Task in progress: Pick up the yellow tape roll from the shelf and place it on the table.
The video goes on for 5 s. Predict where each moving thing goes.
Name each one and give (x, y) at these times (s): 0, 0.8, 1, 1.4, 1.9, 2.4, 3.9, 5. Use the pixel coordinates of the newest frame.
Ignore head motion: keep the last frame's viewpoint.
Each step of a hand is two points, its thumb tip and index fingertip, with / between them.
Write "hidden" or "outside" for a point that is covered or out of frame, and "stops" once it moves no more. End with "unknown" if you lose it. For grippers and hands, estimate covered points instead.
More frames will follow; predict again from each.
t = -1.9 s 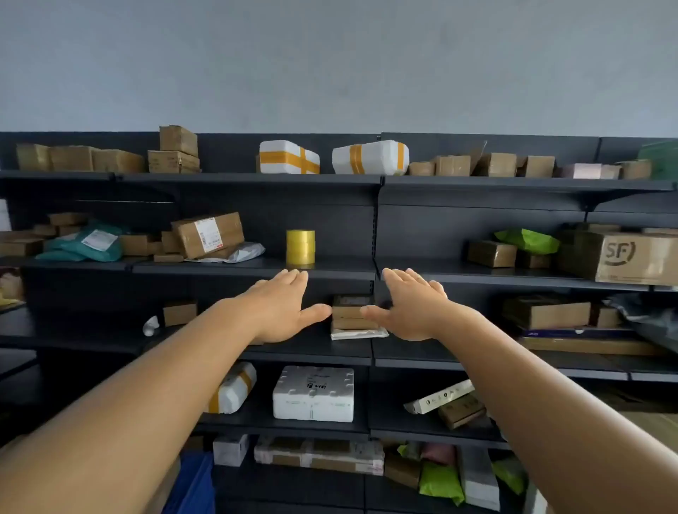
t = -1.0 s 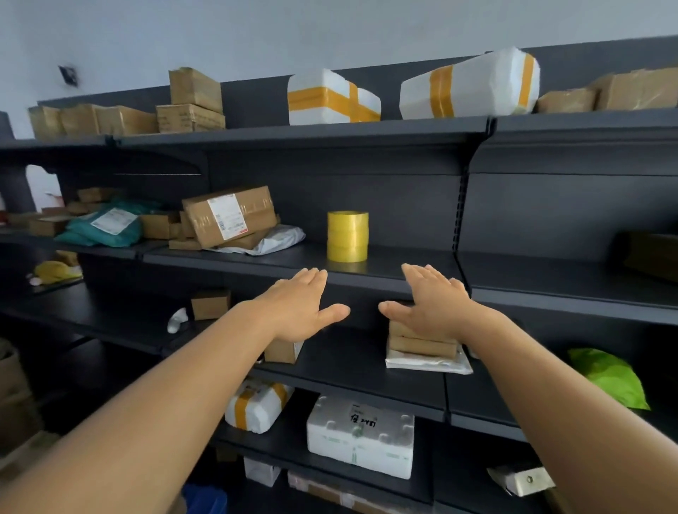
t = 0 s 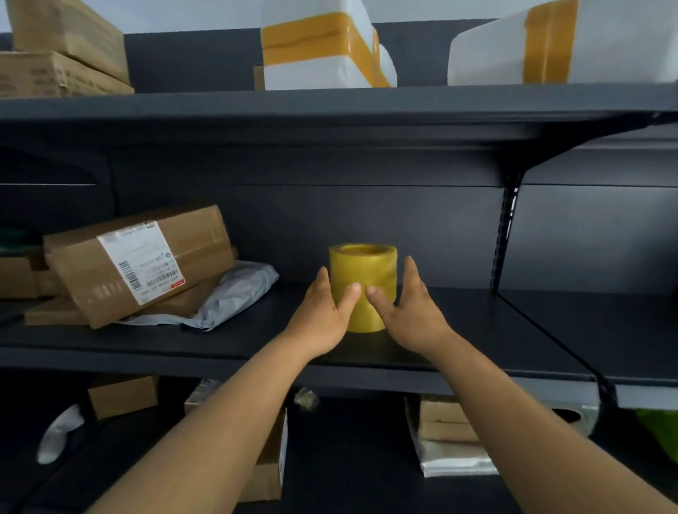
yellow tape roll: (363, 261) (366, 262) (385, 263) (485, 313) outside hidden hidden hidden
stack of yellow tape rolls: (363, 302) (367, 305) (383, 312) (478, 386) outside hidden hidden hidden
left hand: (358, 280)/(325, 262) (365, 275)/(335, 252) (381, 278)/(348, 253) (477, 340)/(432, 286) outside unknown
right hand: (364, 285)/(407, 251) (366, 271)/(390, 254) (383, 275)/(412, 257) (484, 338)/(509, 313) outside unknown

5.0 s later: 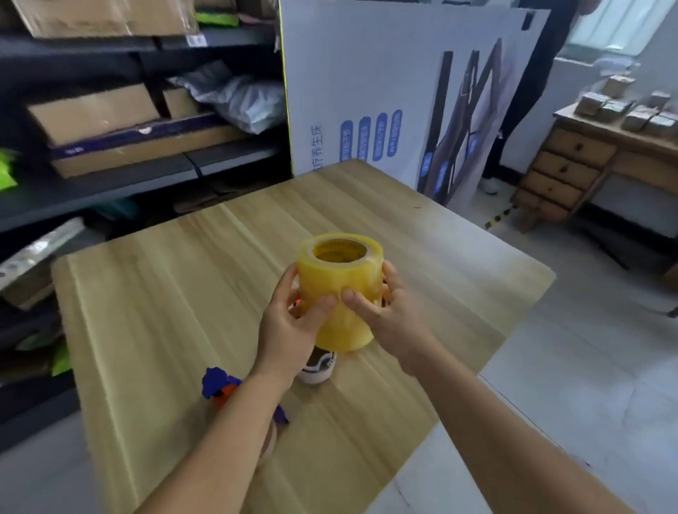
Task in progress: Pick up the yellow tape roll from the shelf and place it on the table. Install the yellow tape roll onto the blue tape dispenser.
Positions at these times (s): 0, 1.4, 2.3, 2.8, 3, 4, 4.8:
yellow tape roll: (340, 265) (240, 262) (240, 267) (240, 267) (240, 267) (240, 267) (239, 262)
stack of yellow tape rolls: (341, 318) (253, 291) stops
nearly empty tape roll with red core lining: (263, 441) (263, 441) (251, 430) (251, 423) (237, 430) (162, 400) (156, 402)
left hand: (335, 293)/(305, 257) (252, 288)/(209, 262) (268, 451)/(217, 407) (279, 442)/(220, 406) (260, 451)/(199, 405) (184, 401)/(119, 390) (238, 291)/(232, 269)
right hand: (339, 286)/(369, 253) (257, 287)/(245, 240) (261, 442)/(232, 387) (284, 410)/(246, 374) (286, 408)/(241, 383) (191, 400)/(153, 371) (253, 283)/(236, 267)

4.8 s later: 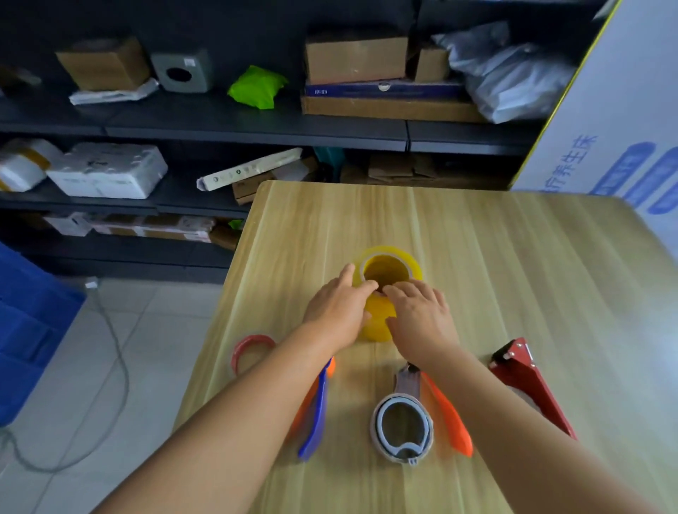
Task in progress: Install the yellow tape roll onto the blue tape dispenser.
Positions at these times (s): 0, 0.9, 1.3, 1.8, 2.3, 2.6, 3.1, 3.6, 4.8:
yellow tape roll: (387, 276) (348, 288) (312, 364) (265, 403) (262, 428) (259, 426) (239, 426) (239, 465) (296, 458)
left hand: (367, 307)/(376, 278) (344, 324)/(336, 303) (291, 358)/(289, 320) (275, 437)/(245, 346) (256, 442)/(252, 381) (244, 422)/(239, 412) (239, 407)/(223, 398) (232, 468)/(232, 431) (272, 423)/(265, 423)
right hand: (386, 310)/(381, 280) (354, 328)/(348, 309) (302, 340)/(312, 357) (271, 406)/(259, 377) (263, 434)/(251, 397) (276, 445)/(275, 414) (223, 451)/(241, 377) (236, 482)/(238, 420) (354, 483)/(345, 440)

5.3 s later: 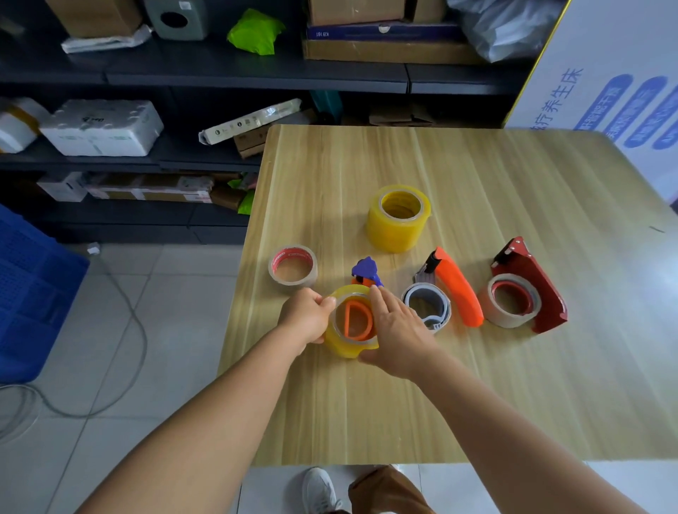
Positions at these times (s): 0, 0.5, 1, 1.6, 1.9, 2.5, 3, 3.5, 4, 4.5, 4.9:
yellow tape roll: (354, 320) (353, 321) (368, 321) (362, 334) (360, 324) (370, 313) (376, 323) stops
blue and orange tape dispenser: (363, 302) (368, 300) (377, 302) (372, 308) (359, 302) (350, 307) (358, 316) (347, 316) stops
left hand: (331, 294)/(328, 303) (311, 327)/(315, 306) (322, 336)/(334, 322) (335, 320)/(336, 327) (332, 307)/(334, 317) (323, 278)/(326, 287) (315, 258)/(321, 268) (305, 261)/(310, 268) (307, 255)/(309, 267) (308, 251)/(313, 264) (312, 248)/(316, 259)
right hand: (353, 354)/(369, 279) (341, 346)/(339, 310) (358, 352)/(351, 311) (345, 341)/(362, 303) (351, 340)/(365, 298) (366, 337)/(369, 297) (353, 329)/(362, 271) (355, 329)/(350, 278) (356, 328)/(356, 276) (340, 315)/(363, 265) (359, 321)/(370, 277)

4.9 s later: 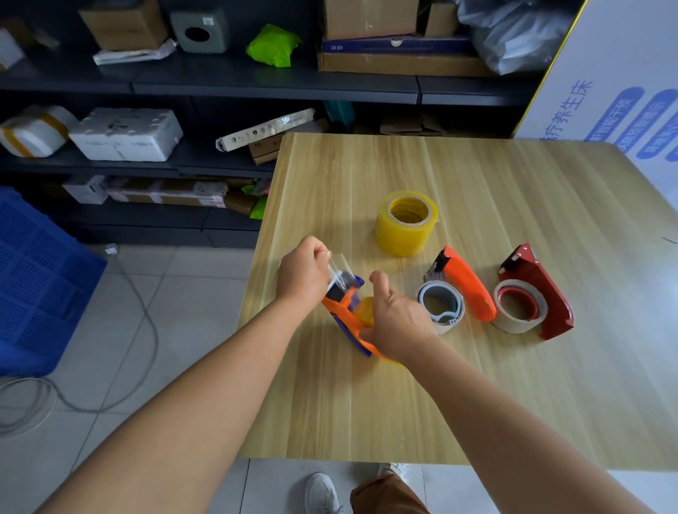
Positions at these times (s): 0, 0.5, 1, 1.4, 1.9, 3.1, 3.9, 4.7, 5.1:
yellow tape roll: (378, 324) (377, 322) (370, 322) (369, 322) (373, 323) (394, 324) (389, 320) (402, 312) (389, 305)
blue and orange tape dispenser: (351, 315) (351, 312) (345, 315) (344, 314) (350, 314) (374, 315) (371, 310) (383, 298) (375, 284)
left hand: (321, 248)/(325, 259) (313, 250)/(321, 260) (302, 250)/(319, 262) (329, 259)/(327, 267) (325, 251)/(327, 263) (365, 209)/(355, 224) (336, 180)/(333, 192) (297, 212)/(302, 225) (317, 259)/(318, 264)
right hand: (365, 320)/(377, 278) (364, 319)/(363, 264) (353, 318)/(348, 269) (357, 322)/(356, 263) (359, 326)/(371, 291) (359, 317)/(385, 268) (367, 320)/(389, 275) (398, 321)/(405, 244) (391, 300)/(397, 217)

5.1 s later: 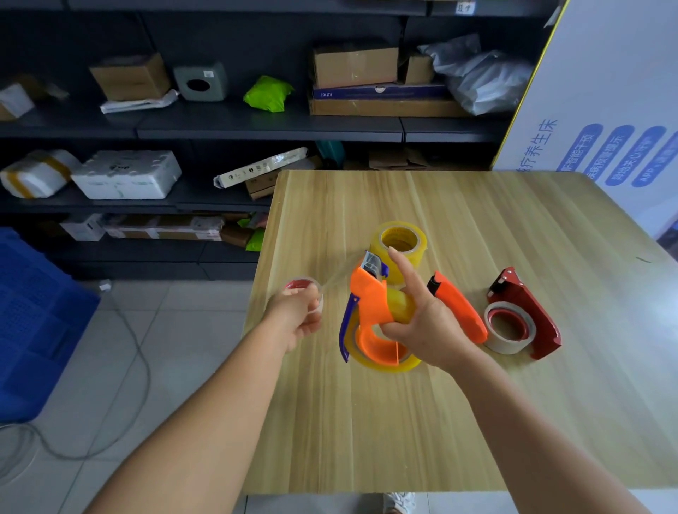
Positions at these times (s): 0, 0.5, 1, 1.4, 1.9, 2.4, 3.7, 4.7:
yellow tape roll: (385, 330) (368, 333) (361, 328) (356, 331) (349, 320) (342, 323) (358, 379) (351, 485)
blue and orange tape dispenser: (371, 309) (358, 309) (350, 303) (344, 307) (338, 295) (335, 296) (328, 358) (316, 475)
left hand: (315, 288)/(316, 293) (313, 303)/(312, 304) (283, 287)/(303, 289) (303, 297)/(289, 293) (292, 291)/(319, 296) (298, 302)/(317, 310) (373, 441)/(328, 371) (330, 509)/(329, 480)
right hand: (387, 325)/(388, 247) (375, 316)/(365, 254) (364, 309)/(359, 246) (360, 311)/(352, 250) (353, 300)/(349, 237) (348, 302)/(345, 242) (340, 338)/(363, 310) (330, 454)/(339, 446)

